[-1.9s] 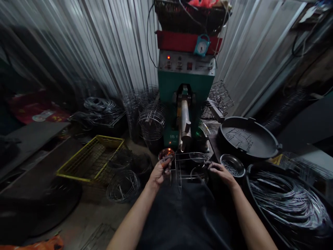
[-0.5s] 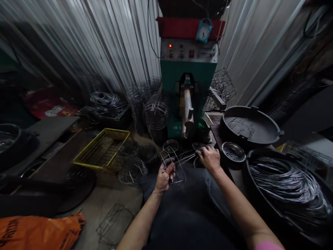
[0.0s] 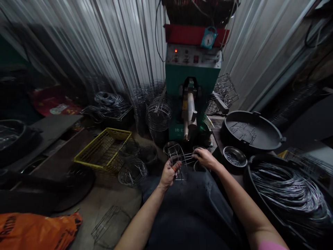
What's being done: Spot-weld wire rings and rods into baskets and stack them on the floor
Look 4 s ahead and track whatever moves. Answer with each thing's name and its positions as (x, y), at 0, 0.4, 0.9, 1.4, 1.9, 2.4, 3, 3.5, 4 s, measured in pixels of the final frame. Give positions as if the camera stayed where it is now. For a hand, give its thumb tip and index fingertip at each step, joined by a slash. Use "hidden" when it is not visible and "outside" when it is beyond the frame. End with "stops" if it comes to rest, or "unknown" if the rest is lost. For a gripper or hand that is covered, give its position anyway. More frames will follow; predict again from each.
wire basket with loop frame: (182, 160) (183, 154) (185, 149) (186, 148) stops
left hand: (181, 162)/(179, 157) (183, 153)/(182, 150) (185, 145)/(183, 143) (186, 144)/(184, 142) (185, 142)/(183, 140) (184, 142)/(183, 140) (185, 143)/(184, 142) (184, 142)/(182, 141) (183, 139)/(182, 139)
right hand: (192, 156)/(192, 157) (191, 149)/(194, 151) (192, 141)/(195, 144) (192, 140)/(195, 142) (191, 138)/(194, 141) (193, 140)/(194, 140) (197, 144)/(200, 146) (192, 141)/(195, 144) (192, 139)/(194, 142)

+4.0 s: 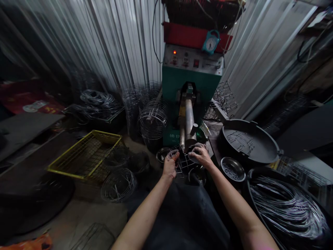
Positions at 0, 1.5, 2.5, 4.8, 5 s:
wire basket with loop frame: (183, 161) (177, 187) (175, 213) (181, 196) (181, 196)
left hand: (180, 152)/(178, 151) (156, 175)/(155, 172) (169, 173)/(169, 166) unknown
right hand: (189, 151)/(192, 154) (192, 174)/(194, 174) (191, 172)/(187, 170) (191, 157)/(187, 154) (191, 157)/(187, 155)

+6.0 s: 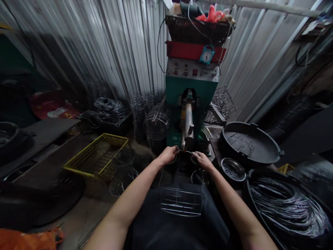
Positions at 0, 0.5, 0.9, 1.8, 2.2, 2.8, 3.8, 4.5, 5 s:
wire basket with loop frame: (182, 188) (181, 189) (176, 202) (170, 196) (173, 195) (175, 195) (169, 195) (171, 188) (173, 178)
short metal rod: hidden hidden hidden hidden hidden hidden (206, 193) (187, 174) (186, 165)
left hand: (178, 152)/(179, 152) (178, 152)/(179, 152) (172, 162)/(174, 160) (153, 204)/(153, 200) (162, 206)/(158, 202) (166, 214)/(163, 207) (169, 210)/(169, 204) (171, 199)/(169, 194) (172, 185)/(171, 182)
right hand: (192, 153)/(193, 158) (193, 153)/(195, 159) (191, 166)/(193, 173) (216, 169)/(213, 167) (232, 172)/(231, 169) (232, 169)/(232, 167) (205, 198)/(204, 200) (188, 174)/(189, 181) (187, 165)/(187, 169)

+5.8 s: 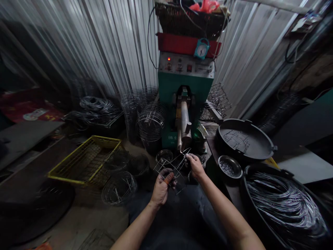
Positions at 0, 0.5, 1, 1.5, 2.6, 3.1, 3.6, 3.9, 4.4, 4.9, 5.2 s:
wire basket with loop frame: (172, 170) (172, 169) (168, 164) (178, 175) hidden hidden (174, 189) (174, 188) (165, 196) (167, 184) (168, 179)
short metal rod: hidden hidden hidden hidden hidden hidden hidden hidden (192, 188) (182, 168) (183, 163)
right hand: (186, 154)/(187, 158) (187, 154)/(186, 157) (186, 149)/(183, 148) (188, 191)/(186, 190) (225, 167)/(226, 166) (226, 166)/(227, 165) (229, 169)/(229, 168) (216, 185)/(214, 187) (194, 187)/(195, 190) (184, 169)/(183, 174) (184, 164)/(183, 168)

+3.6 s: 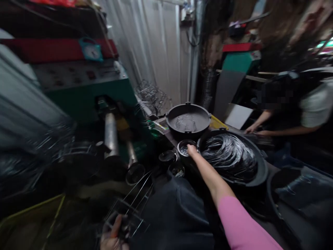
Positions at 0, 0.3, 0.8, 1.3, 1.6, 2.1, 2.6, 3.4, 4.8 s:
wire basket with loop frame: (130, 208) (129, 209) (119, 225) (114, 213) (116, 206) (117, 198) (118, 194) (116, 191) hidden
short metal rod: hidden hidden (152, 191) (130, 183) (130, 177) (132, 170) (132, 166) hidden hidden
left hand: (125, 214)/(119, 216) (119, 216)/(116, 214) (114, 233)/(116, 226) (112, 223)/(113, 218) (114, 216)/(115, 212) (116, 205)/(118, 202) (115, 198)/(116, 196) (113, 197)/(113, 197) unknown
right hand: (187, 149)/(188, 148) (181, 170)/(180, 172) (153, 190)/(156, 192) (130, 183)/(135, 187) (130, 177)/(134, 181) (132, 170)/(134, 174) (131, 166)/(134, 169) (135, 193)/(135, 193) unknown

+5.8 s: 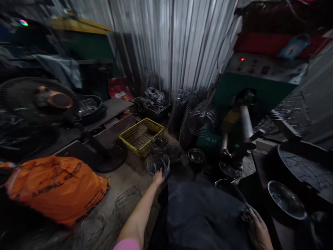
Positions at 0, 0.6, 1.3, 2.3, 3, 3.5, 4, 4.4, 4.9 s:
curved wire rack: (158, 165) (158, 157) (224, 198) hidden hidden (228, 195) (229, 185) (221, 183) (214, 180)
large wire ring: hidden hidden hidden hidden hidden outside (247, 198) (235, 202) (237, 199)
left hand: (167, 178)/(165, 170) (156, 158)/(157, 157) (199, 183)/(199, 180) unknown
right hand: (248, 216)/(249, 209) (245, 207)/(243, 202) (260, 214)/(251, 206) outside unknown

